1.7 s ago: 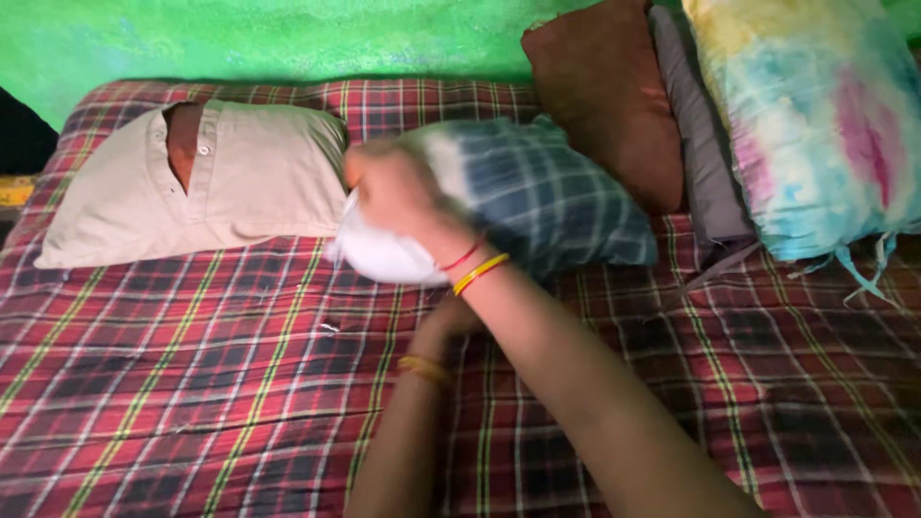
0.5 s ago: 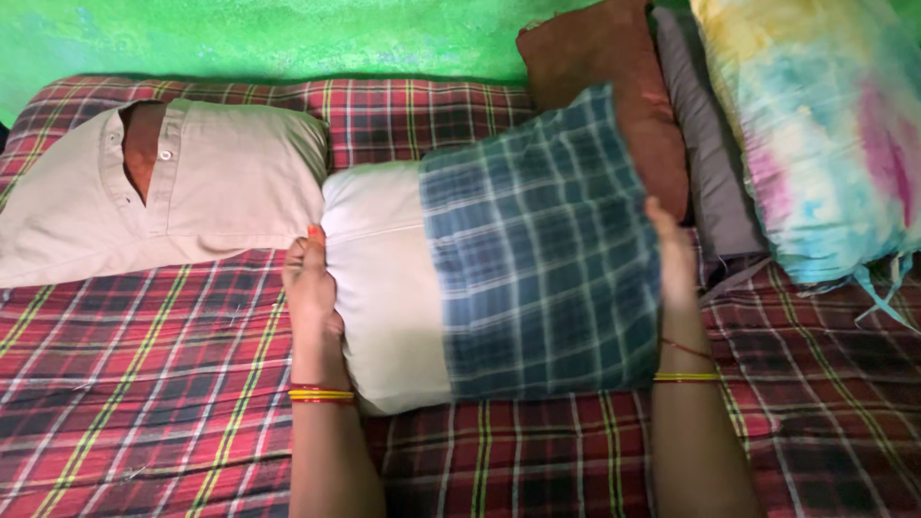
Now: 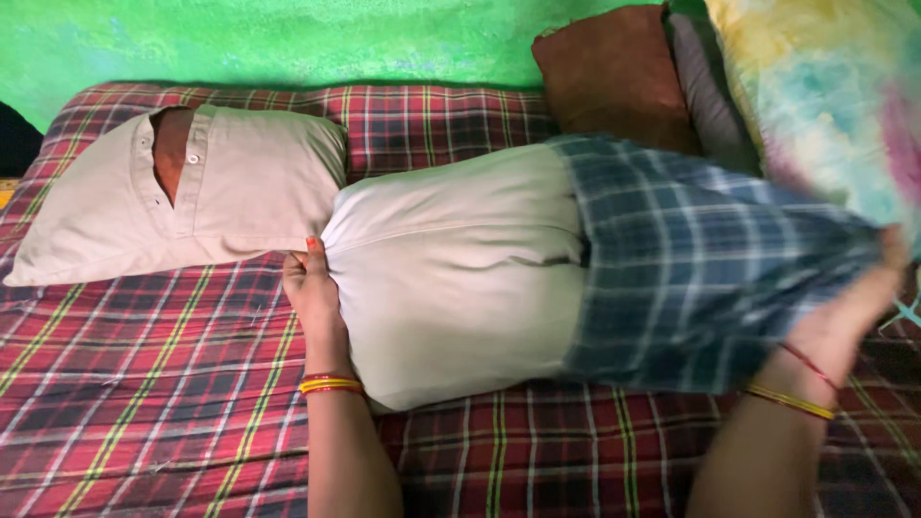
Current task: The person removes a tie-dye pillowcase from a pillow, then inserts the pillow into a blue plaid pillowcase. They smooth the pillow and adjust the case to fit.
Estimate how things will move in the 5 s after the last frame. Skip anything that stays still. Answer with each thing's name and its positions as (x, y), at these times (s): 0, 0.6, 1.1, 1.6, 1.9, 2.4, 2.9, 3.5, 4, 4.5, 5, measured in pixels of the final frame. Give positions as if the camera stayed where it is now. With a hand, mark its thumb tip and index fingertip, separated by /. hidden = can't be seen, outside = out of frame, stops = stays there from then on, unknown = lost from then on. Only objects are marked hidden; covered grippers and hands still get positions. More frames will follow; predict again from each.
white pillow: (468, 276) (458, 278) (522, 188) (497, 245) (495, 253) (502, 246) (504, 249) (498, 248) (507, 250) (509, 257) (512, 248)
blue plaid pillowcase: (698, 266) (799, 307) (753, 303) stops
left hand: (313, 239)/(315, 267) (326, 236)/(329, 252) (356, 260)/(341, 227) (394, 215)/(384, 196) (509, 258)/(480, 207) (445, 240)/(406, 211) (423, 234)/(396, 211) (490, 249)/(470, 209) (567, 199)/(553, 159) (508, 203)/(450, 166) (435, 224)/(412, 210)
right hand: (847, 232)/(833, 224) (658, 212)/(683, 237) (632, 231)/(646, 193) (522, 242)/(543, 195) (548, 220)/(559, 181) (475, 190)/(493, 159) (420, 186)/(442, 150) (492, 255)/(501, 211) (571, 194)/(597, 151) (592, 216)/(646, 198) (590, 213)/(599, 208)

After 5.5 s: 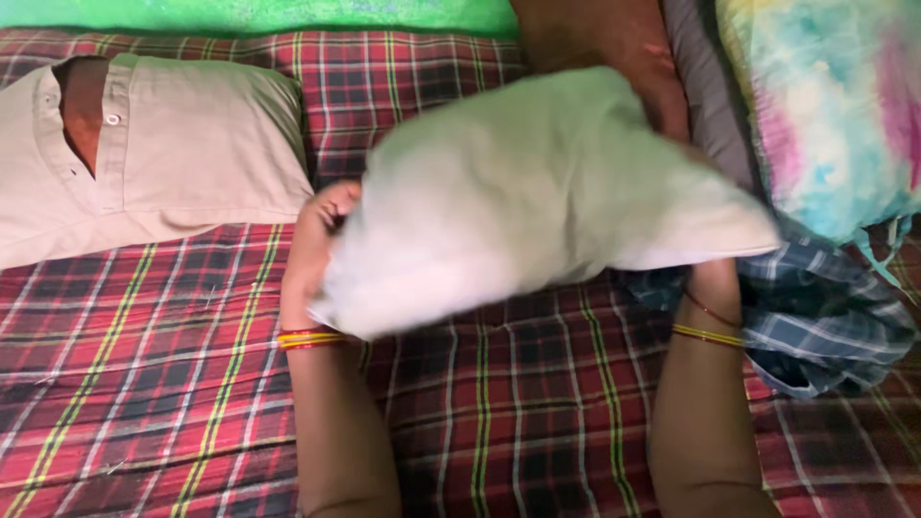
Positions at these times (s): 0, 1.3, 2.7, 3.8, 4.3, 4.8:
white pillow: (525, 201) (521, 243) (521, 246) (513, 244) (505, 259) (468, 245)
left hand: (365, 216)/(374, 198) (531, 239)/(518, 185) (373, 230)/(371, 232) (494, 186)/(474, 140) (416, 234)/(402, 218) (381, 230)/(314, 208)
right hand: (674, 186)/(663, 158) (527, 214)/(538, 176) (426, 228)/(454, 156) (498, 157)/(511, 134) (584, 171)/(649, 175) (452, 155)/(477, 110)

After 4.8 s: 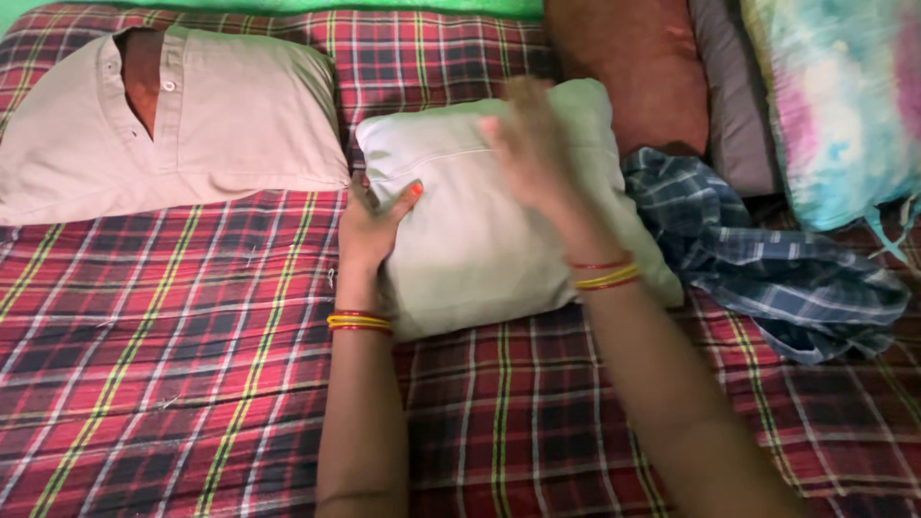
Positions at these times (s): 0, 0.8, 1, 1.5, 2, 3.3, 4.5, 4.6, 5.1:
white pillow: (501, 209) (498, 208) (498, 209) (495, 209) (493, 211) (498, 221) (551, 159) (517, 217) (517, 220)
left hand: (421, 192)/(356, 173) (427, 190)/(406, 146) (450, 199)/(432, 151) (504, 137)/(482, 112) (514, 187)/(473, 139) (489, 210)/(444, 157) (378, 208)/(375, 186) (354, 197)/(366, 183) (517, 214)/(484, 158)
right hand: (490, 121)/(514, 81) (422, 155)/(420, 119) (449, 151)/(461, 118) (504, 131)/(516, 106) (518, 168)/(541, 128) (597, 149)/(596, 126) (682, 167)/(696, 134) (692, 162)/(686, 142) (533, 186)/(552, 144)

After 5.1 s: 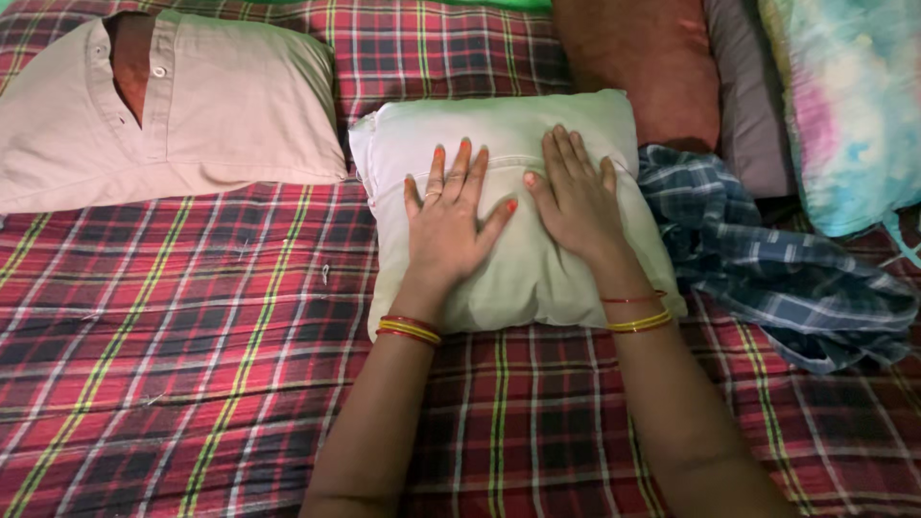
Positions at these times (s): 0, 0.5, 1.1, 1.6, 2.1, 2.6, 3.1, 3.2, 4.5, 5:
white pillow: (514, 211) (511, 211) (525, 214) (523, 221) (512, 214) (511, 213) (495, 229) (490, 234) (509, 205) (511, 206)
left hand: (514, 205)/(481, 148) (505, 211)/(472, 160) (464, 169)/(442, 140) (512, 205)/(486, 163) (531, 217)/(501, 165) (548, 221)/(507, 165) (630, 108)/(601, 97) (620, 110)/(595, 101) (498, 197)/(455, 144) (485, 196)/(447, 151)
right hand: (530, 176)/(550, 134) (480, 136)/(495, 103) (485, 149)/(493, 109) (497, 153)/(501, 124) (550, 105)/(576, 89) (579, 196)/(607, 158) (636, 218)/(651, 239) (624, 224)/(645, 246) (615, 118)/(649, 76) (489, 135)/(512, 103)

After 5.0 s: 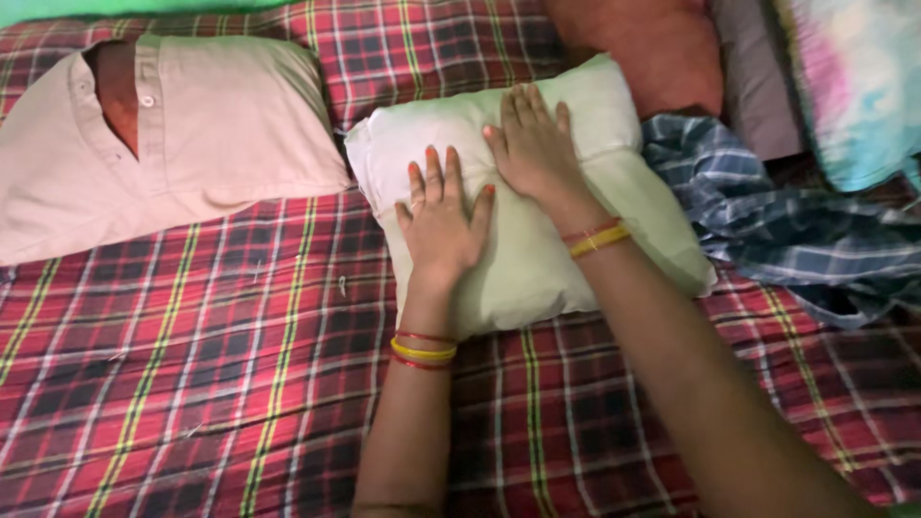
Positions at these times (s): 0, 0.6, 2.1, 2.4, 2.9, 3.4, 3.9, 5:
white pillow: (518, 199) (526, 201) (527, 219) (531, 215) (524, 207) (528, 202) (516, 200) (544, 197)
left hand: (491, 192)/(447, 149) (397, 164)/(366, 138) (495, 255)/(472, 214) (505, 239)/(489, 194) (520, 230)/(497, 205) (585, 178)/(548, 142) (520, 214)/(440, 164) (461, 211)/(445, 207)
right hand: (489, 128)/(509, 92) (453, 150)/(464, 106) (498, 246)/(503, 197) (506, 231)/(501, 196) (524, 217)/(530, 198) (563, 172)/(578, 135) (595, 174)/(638, 141) (651, 170)/(648, 145)

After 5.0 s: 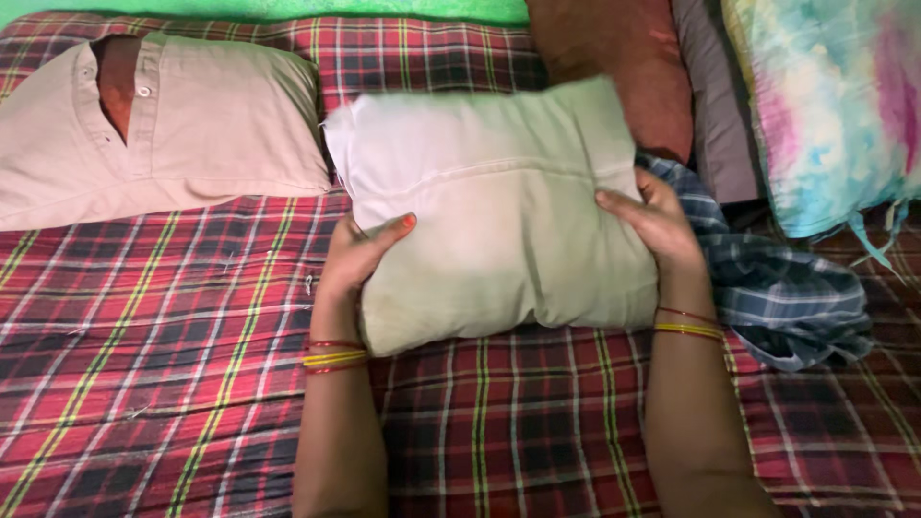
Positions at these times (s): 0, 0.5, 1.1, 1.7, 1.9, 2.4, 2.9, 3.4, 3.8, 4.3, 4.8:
white pillow: (497, 216) (506, 234) (508, 229) (508, 226) (497, 224) (466, 239) (472, 241) (460, 246) (474, 244) stops
left hand: (409, 220)/(399, 217) (347, 215)/(351, 209) (541, 254)/(515, 194) (420, 201)/(392, 211) (398, 185)/(377, 188) (410, 205)/(385, 167) (414, 208)/(383, 167) (427, 212)/(398, 169) (426, 212)/(400, 170) (261, 198)/(258, 175) (216, 211)/(216, 176)
right hand: (603, 198)/(604, 176) (681, 180)/(668, 171) (533, 203)/(549, 159) (480, 192)/(496, 147) (494, 182)/(510, 140) (387, 152)/(390, 99) (480, 148)/(494, 123) (502, 151)/(513, 131) (431, 164)/(446, 139) (352, 190)/(373, 155) (333, 205)/(348, 168)

